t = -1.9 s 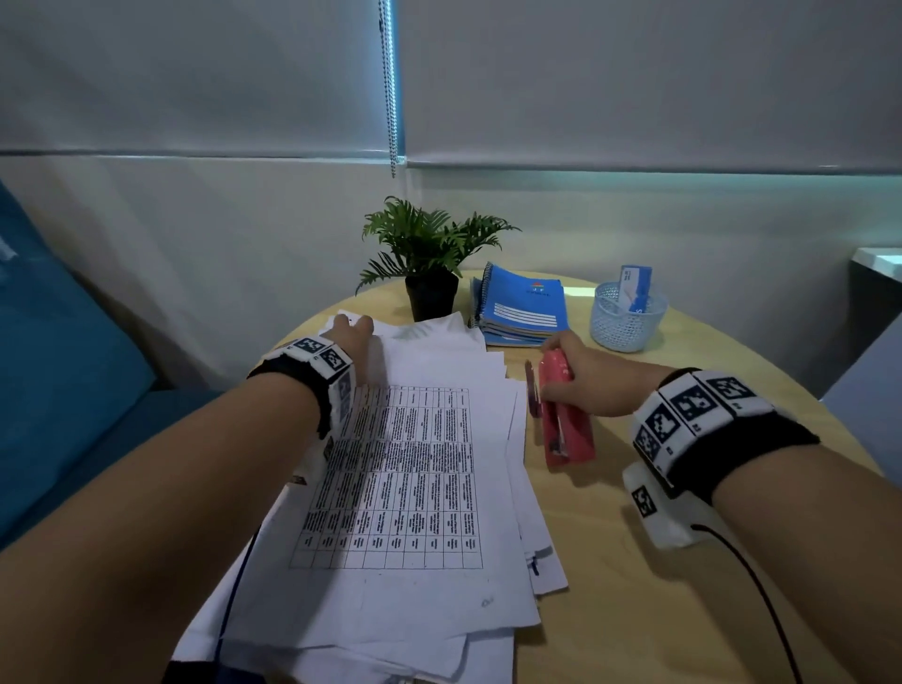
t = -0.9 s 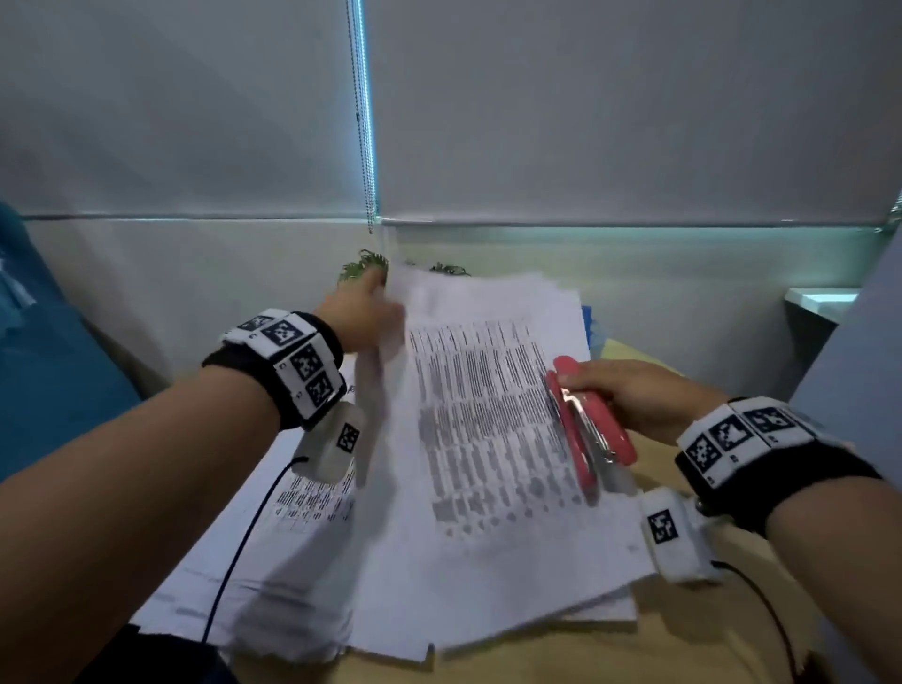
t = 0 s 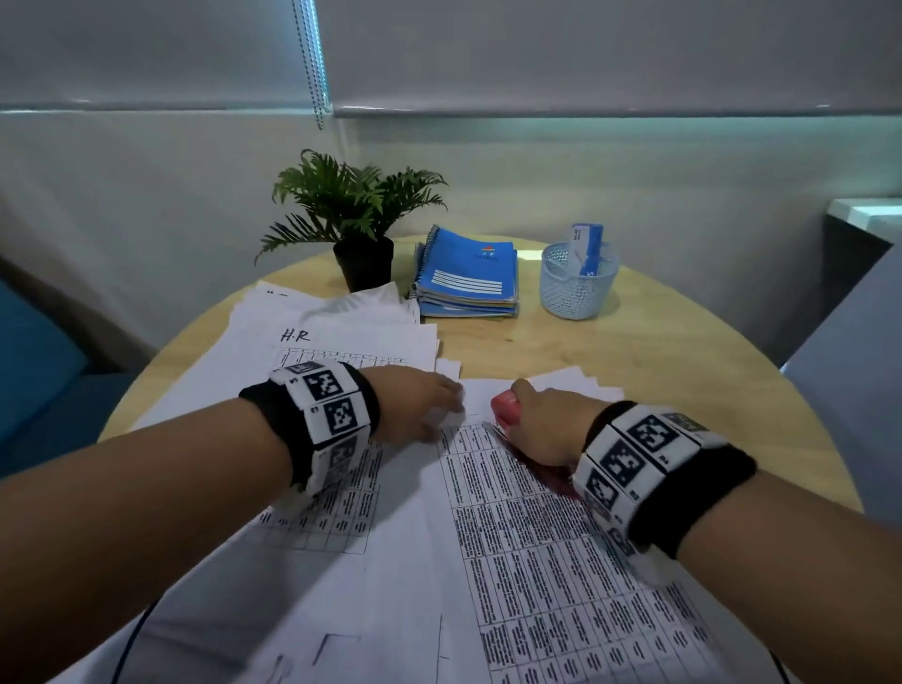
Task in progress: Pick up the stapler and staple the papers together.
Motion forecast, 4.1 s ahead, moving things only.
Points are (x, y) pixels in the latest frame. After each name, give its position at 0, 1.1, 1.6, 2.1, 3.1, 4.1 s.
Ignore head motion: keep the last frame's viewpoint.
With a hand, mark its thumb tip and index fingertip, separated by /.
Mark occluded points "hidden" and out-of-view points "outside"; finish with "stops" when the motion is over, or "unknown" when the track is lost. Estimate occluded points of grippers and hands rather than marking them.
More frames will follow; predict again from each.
red stapler: (530, 443) (514, 446) (516, 443) (522, 440) (656, 420) (656, 420)
set of printed sheets: (557, 550) (567, 559) (565, 557) (566, 555) (537, 533) (515, 495)
left hand: (440, 434)/(465, 406) (440, 439)/(482, 415) (439, 439)/(480, 417) (443, 439)/(482, 415) (429, 387)/(432, 366) (451, 352)/(442, 338)
right hand: (511, 423)/(516, 393) (494, 416)/(507, 392) (497, 404)/(508, 397) (505, 401)/(523, 408) (499, 399)/(510, 417) (459, 377)/(461, 390)

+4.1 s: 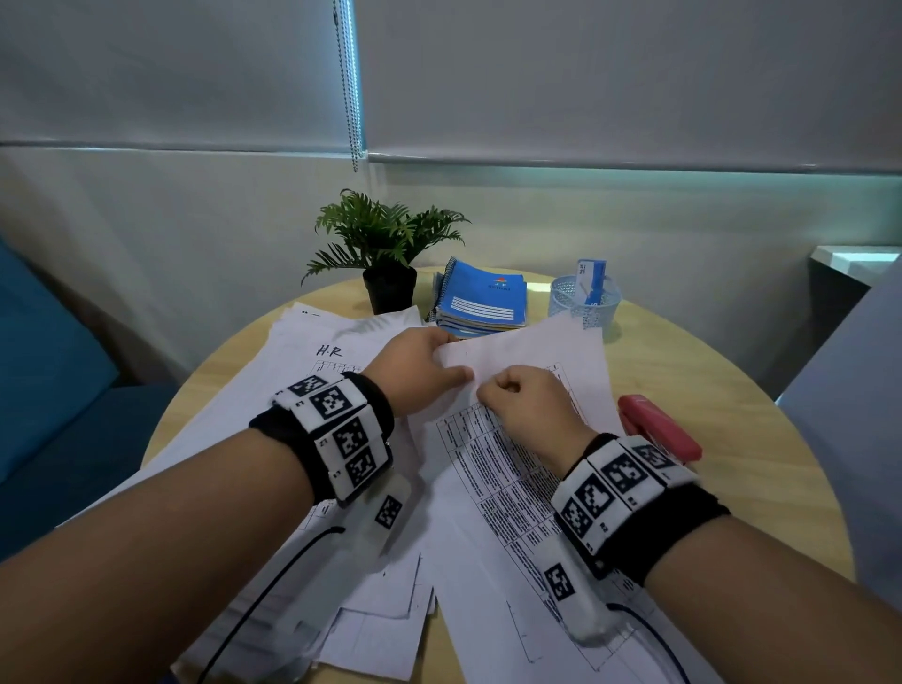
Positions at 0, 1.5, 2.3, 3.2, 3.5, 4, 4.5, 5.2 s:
red stapler: (658, 429) (658, 429) (658, 429) (661, 442) (634, 435) (561, 448) (550, 449) (536, 438)
set of printed sheets: (528, 494) (546, 532) (487, 517) (565, 559) (576, 548) (571, 559) stops
left hand: (474, 364)/(466, 353) (438, 427)/(454, 402) (419, 441)/(428, 409) (463, 460)/(478, 423) (464, 463)/(483, 425) (465, 448)/(508, 434) (468, 447)/(509, 434) (461, 449)/(508, 430)
right hand: (480, 387)/(482, 398) (647, 405)/(630, 406) outside (647, 423)/(668, 423) (609, 401)/(628, 404) (548, 440)/(539, 401) (535, 437)/(530, 401) (539, 443)/(527, 403)

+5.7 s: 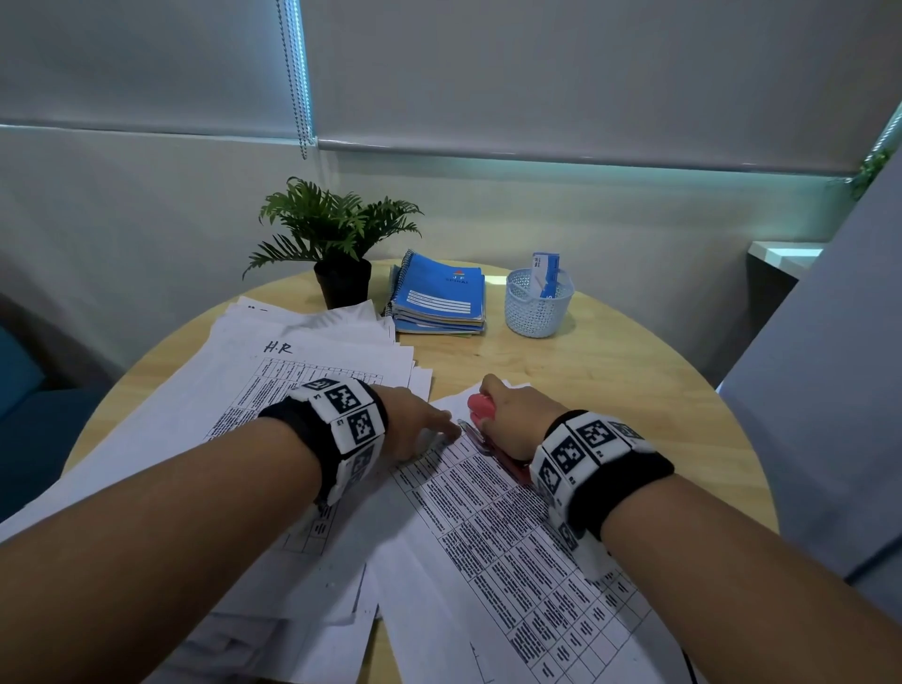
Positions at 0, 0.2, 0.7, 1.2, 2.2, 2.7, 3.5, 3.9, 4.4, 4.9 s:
red stapler: (498, 440) (501, 440) (557, 438) (612, 418) stops
set of printed sheets: (519, 550) (522, 550) (526, 538) (528, 531) (490, 478) (493, 470) (491, 473) (482, 488) (482, 488) (484, 512)
left hand: (413, 444)/(464, 426) (421, 441)/(465, 426) (438, 458)/(456, 404) (432, 459)/(421, 391) (419, 365)/(426, 328) (446, 319)/(433, 329) (449, 318)/(429, 338) (444, 328)/(429, 352) (450, 330)/(429, 350) (431, 367)/(409, 374)
right hand: (481, 416)/(487, 402) (481, 410)/(489, 403) (540, 405)/(545, 407) (554, 376)/(569, 356) (468, 358)/(474, 367) (457, 345)/(464, 351) (454, 350)/(462, 360) (458, 352)/(458, 359) (459, 359)/(459, 365) (497, 373)/(498, 368)

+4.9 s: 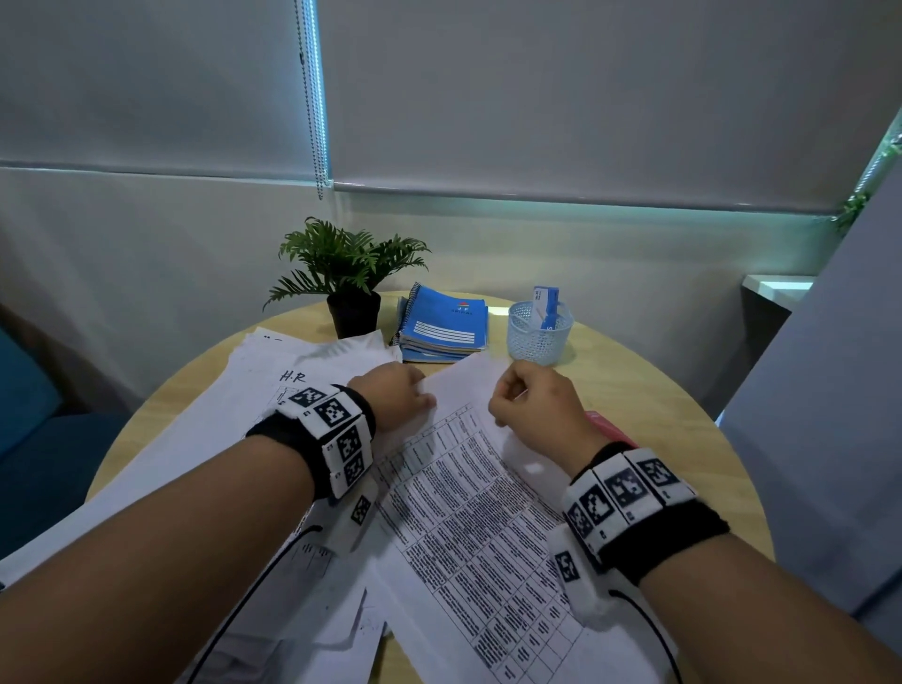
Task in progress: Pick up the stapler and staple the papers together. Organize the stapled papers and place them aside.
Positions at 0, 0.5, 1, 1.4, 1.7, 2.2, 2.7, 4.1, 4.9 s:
set of printed sheets: (486, 536) (480, 559) (452, 556) (442, 554) (462, 546) (478, 463) (467, 329) (450, 309) (434, 367)
left hand: (437, 395)/(416, 401) (418, 439)/(416, 400) (412, 441)/(409, 402) (408, 445)/(408, 406) (413, 433)/(412, 390) (444, 319)/(458, 302) (359, 217)/(341, 220) (397, 228)/(403, 193) (313, 323)/(289, 313)
right hand: (498, 401)/(499, 397) (660, 428)/(647, 428) (819, 529)/(814, 543) (842, 527)/(814, 516) (780, 460)/(772, 469) (534, 365)/(553, 328) (573, 248)/(578, 235) (541, 238)/(630, 128) (542, 337)/(550, 330)

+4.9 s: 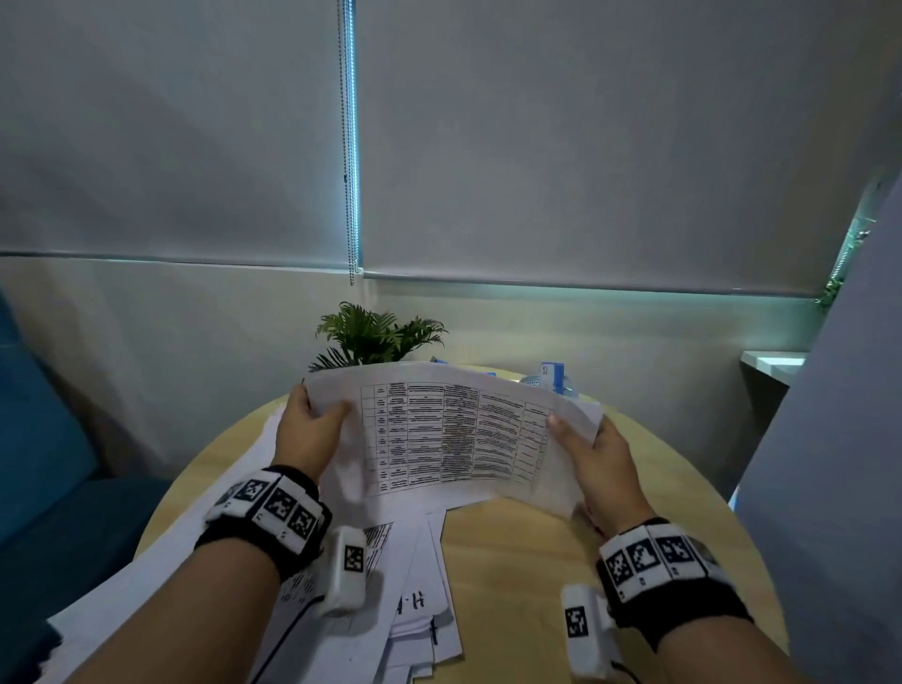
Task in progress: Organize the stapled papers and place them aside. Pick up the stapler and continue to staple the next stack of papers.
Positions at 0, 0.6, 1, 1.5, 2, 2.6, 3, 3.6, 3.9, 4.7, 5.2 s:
red stapler: hidden hidden hidden hidden (615, 526) (577, 434) (574, 434) (567, 441) (573, 437) (552, 485) (628, 543)
set of printed sheets: (454, 437) (459, 434) (424, 466) (438, 523) (417, 538) (415, 537) (418, 540) (424, 546) (432, 547) (471, 449) (560, 551)
left hand: (350, 396)/(329, 388) (346, 416)/(338, 404) (378, 376)/(355, 322) (482, 421)/(489, 416) (481, 435)/(491, 431) (489, 432)/(501, 426) (502, 438)/(515, 433) (511, 447)/(525, 440) (502, 452)/(510, 439) (406, 353)/(398, 347) (355, 486)/(351, 476)
right hand: (549, 412)/(556, 405) (559, 425)/(562, 412) (525, 426)/(518, 407) (520, 456)/(524, 461) (594, 499)/(616, 501) (558, 405)/(585, 411) (573, 388)/(581, 405) (572, 392)/(558, 408) (578, 387)/(566, 399) (532, 436)/(524, 455) (589, 502)/(604, 535)

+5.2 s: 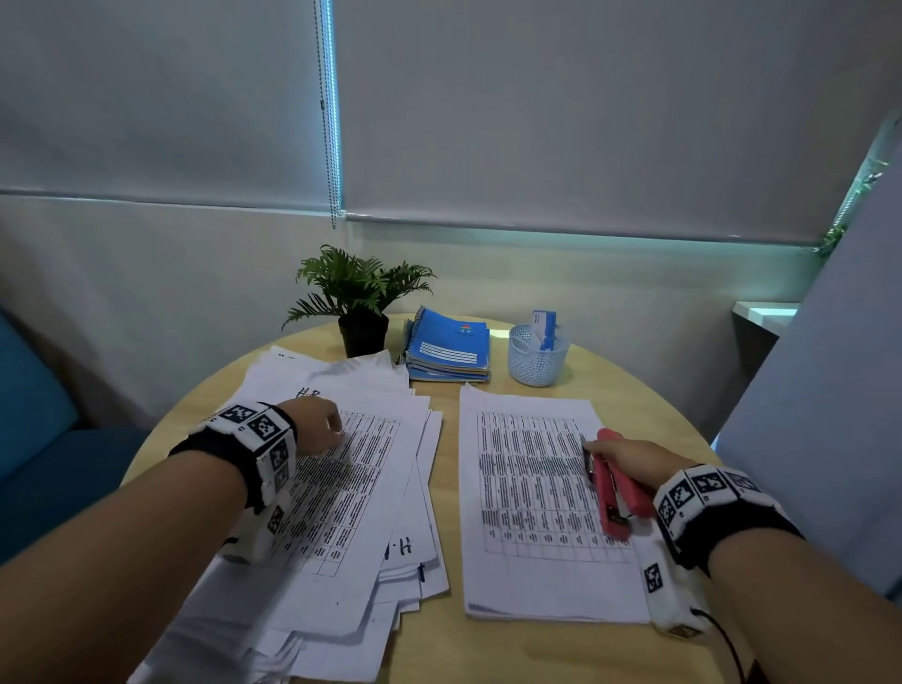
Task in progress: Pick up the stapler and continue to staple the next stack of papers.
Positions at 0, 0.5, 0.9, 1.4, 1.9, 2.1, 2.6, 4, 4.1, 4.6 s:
red stapler: (615, 485) (486, 450) (456, 457) (461, 457) (463, 453) (460, 438) (513, 415) (428, 483) stops
set of printed sheets: (547, 494) (566, 492) stops
set of printed sheets marked HR: (331, 494) (331, 494) (331, 494) (310, 503) (310, 492) (318, 448) (398, 457) (451, 577) stops
left hand: (341, 433)/(336, 424) (325, 448)/(332, 440) (320, 400)/(322, 396) (316, 417)/(314, 377) (316, 363)/(307, 363) (325, 302)/(322, 311) (348, 267)/(349, 270) (365, 475)/(395, 460) stops
right hand: (578, 447)/(591, 478) (447, 418)/(464, 445) (424, 441)/(455, 440) (419, 435)/(460, 432) (419, 425)/(439, 449) (430, 390)/(426, 416) (483, 362)/(483, 387) (417, 459)/(431, 440) (415, 456)/(431, 438) (415, 450)/(429, 440)

